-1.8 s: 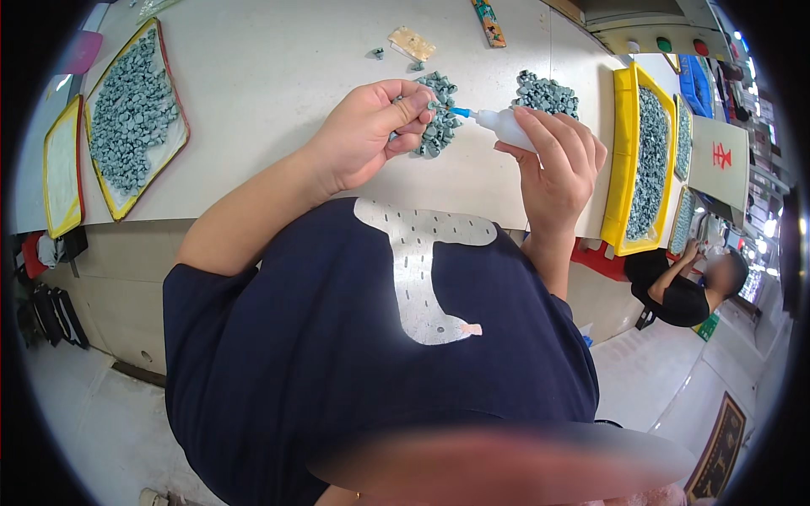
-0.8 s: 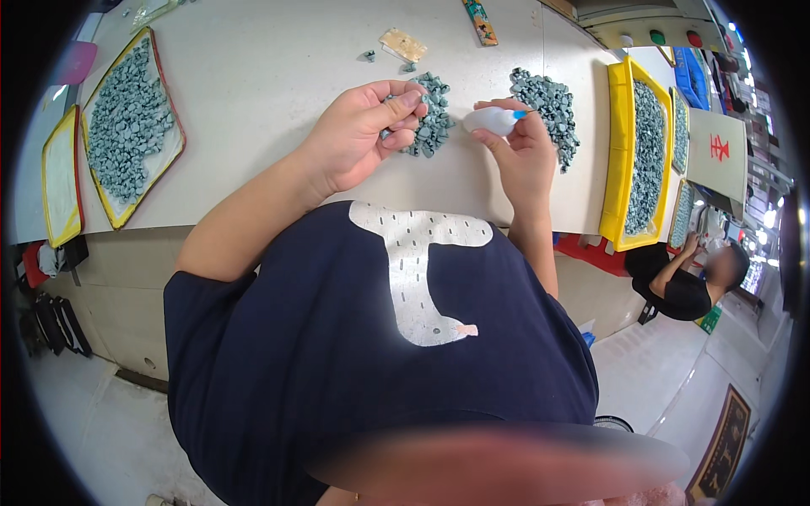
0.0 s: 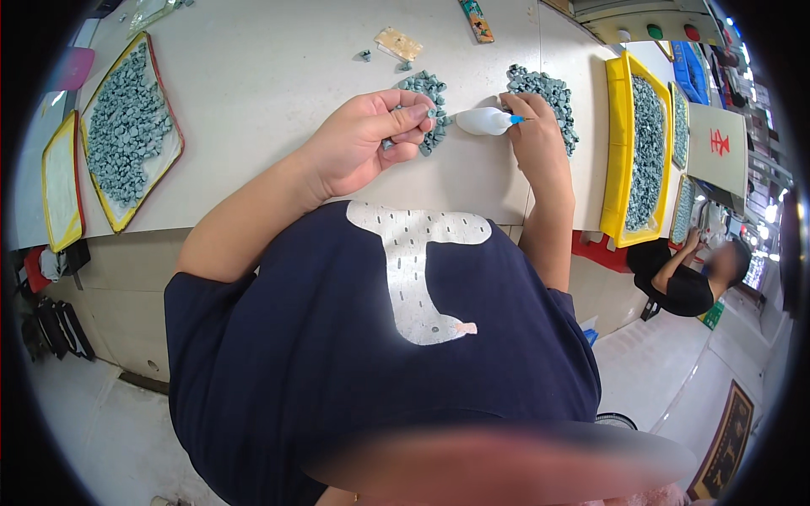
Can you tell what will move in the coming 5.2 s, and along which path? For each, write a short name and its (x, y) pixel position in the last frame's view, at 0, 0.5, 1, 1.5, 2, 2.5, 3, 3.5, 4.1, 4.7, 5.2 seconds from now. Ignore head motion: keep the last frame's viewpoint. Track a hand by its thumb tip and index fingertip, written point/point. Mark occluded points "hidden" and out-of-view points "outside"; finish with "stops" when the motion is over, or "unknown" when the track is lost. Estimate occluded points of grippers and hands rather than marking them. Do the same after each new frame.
white glue bottle with blue nozzle: (483, 121) (483, 121) (483, 121) (483, 121) (483, 121) (483, 121) (481, 111) (499, 100) (513, 114) (513, 119) (504, 121)
handful of small grey-green pieces: (387, 143) (387, 150) (388, 151) (385, 135) (382, 119) (379, 103) (379, 119) (380, 136) stops
left hand: (421, 105)/(430, 108) (426, 111)/(438, 116) (429, 112)/(438, 122) (429, 119)/(430, 124) (426, 125)/(427, 123) (417, 106)/(418, 109) (398, 92)/(419, 96) (411, 88)/(431, 99) (404, 84)/(417, 99) (412, 95)/(424, 91) (419, 95)/(429, 94)
right hand: (511, 114)/(505, 97) (511, 136)/(530, 122) (451, 135)/(457, 123) (445, 140)/(452, 129) (441, 133)/(450, 125) (455, 137)/(465, 135) (463, 126)/(488, 106) (474, 109)/(496, 83) (506, 124)/(524, 97) (512, 130)/(522, 104) (511, 133)/(515, 107)

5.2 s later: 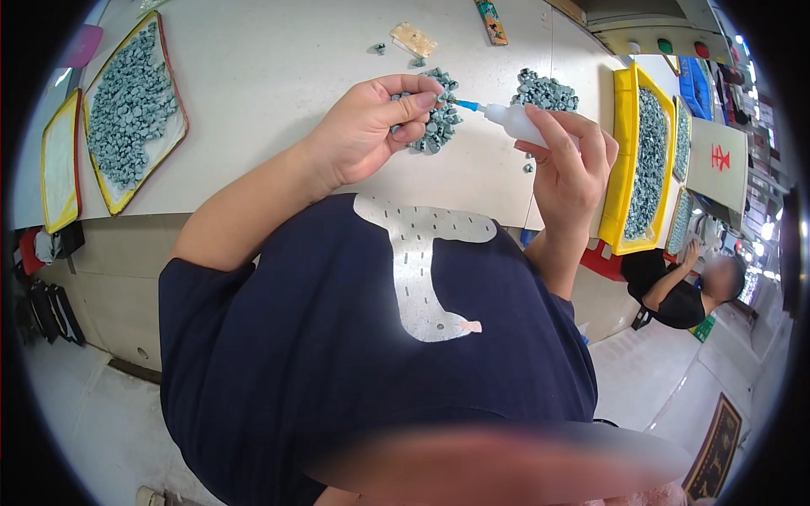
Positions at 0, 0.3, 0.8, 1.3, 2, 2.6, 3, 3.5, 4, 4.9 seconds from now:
white glue bottle with blue nozzle: (521, 123) (533, 121) (486, 82) stops
handful of small grey-green pieces: (395, 126) (395, 126) (397, 129) (399, 132) (401, 122) (403, 112) (402, 112) (392, 124) (390, 112) (386, 95)
tiny grey-green plastic part: (442, 97) (441, 98) (441, 100) (449, 105) (456, 110) (460, 117) (462, 118) (458, 119) (465, 121) hidden
left hand: (433, 92)/(443, 92) (431, 93)/(440, 91) (431, 95)/(441, 95) (435, 102)/(445, 100) (440, 105)/(450, 104) (445, 119)/(452, 115) (445, 120)/(451, 114) (437, 124)/(450, 114) (446, 124)/(454, 112) (424, 98)/(425, 94)
right hand: (521, 135)/(528, 111) (529, 133)/(547, 108) (473, 94)/(488, 66) (521, 110)/(524, 99) (469, 122)/(479, 112) (463, 125)/(476, 120) (466, 124)/(478, 121) (458, 124)/(469, 125) (460, 126)/(476, 127) (534, 101)/(543, 82)

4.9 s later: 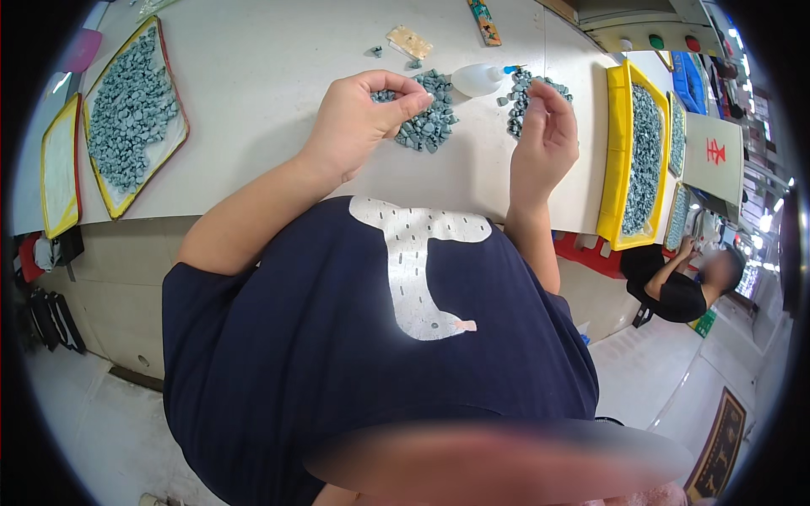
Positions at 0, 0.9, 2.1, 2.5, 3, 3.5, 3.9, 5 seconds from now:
white glue bottle with blue nozzle: (477, 80) (514, 102) (521, 112) (520, 109) (515, 112) (513, 114) (504, 115) (517, 82)
handful of small grey-green pieces: (383, 96) (397, 125) hidden (385, 118) (392, 120) hidden hidden hidden
tiny grey-green plastic part: hidden hidden hidden (417, 82) (421, 87) (411, 93) (415, 98) (416, 100)
left hand: (421, 99)/(422, 95) (423, 88)/(448, 93) (411, 71)/(426, 88) (407, 69)/(423, 79) (408, 71)/(418, 87) (407, 64)/(405, 100) (414, 67)/(402, 105) (416, 69)/(408, 105)
right hand: (528, 99)/(537, 80) (496, 103)/(521, 69) (493, 123)/(522, 89) (494, 120)/(520, 90) (499, 124)/(517, 94) (497, 126)/(517, 96) (497, 125)/(509, 99) (503, 85)/(526, 66)

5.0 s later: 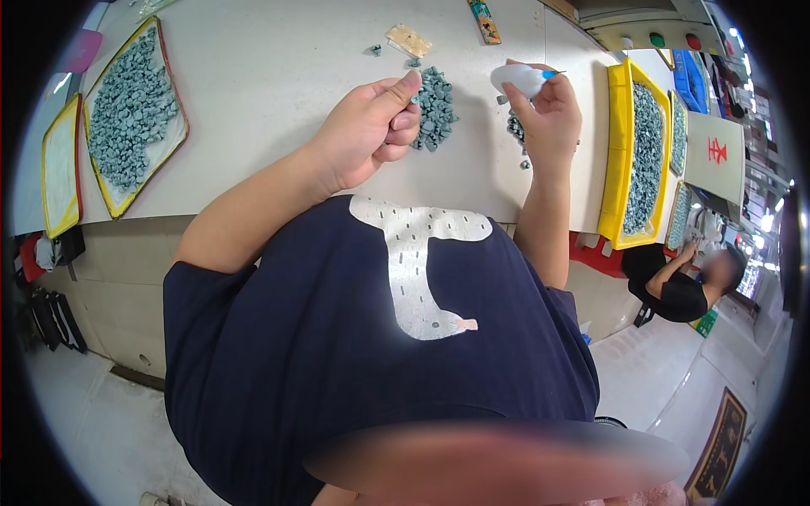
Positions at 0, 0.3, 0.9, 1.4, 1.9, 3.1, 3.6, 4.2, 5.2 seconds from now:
white glue bottle with blue nozzle: (516, 80) (497, 73) (495, 74) (495, 74) (495, 74) (495, 74) (495, 74) (495, 74) (507, 101)
left hand: (415, 68)/(408, 103) (417, 72)/(408, 105) (421, 74)/(404, 110) (425, 81)/(410, 113) (424, 82)/(413, 114) (425, 86)/(408, 111) (428, 92)/(417, 111) (406, 73)/(425, 88) (426, 92)/(449, 98)
right hand: (503, 84)/(526, 64) (500, 80)/(519, 58) (508, 101)/(512, 98) (441, 115)/(444, 104) (429, 114)/(433, 106) (423, 121)/(430, 107) (428, 117)/(434, 98) (512, 91)/(535, 64) (496, 99)/(509, 69)

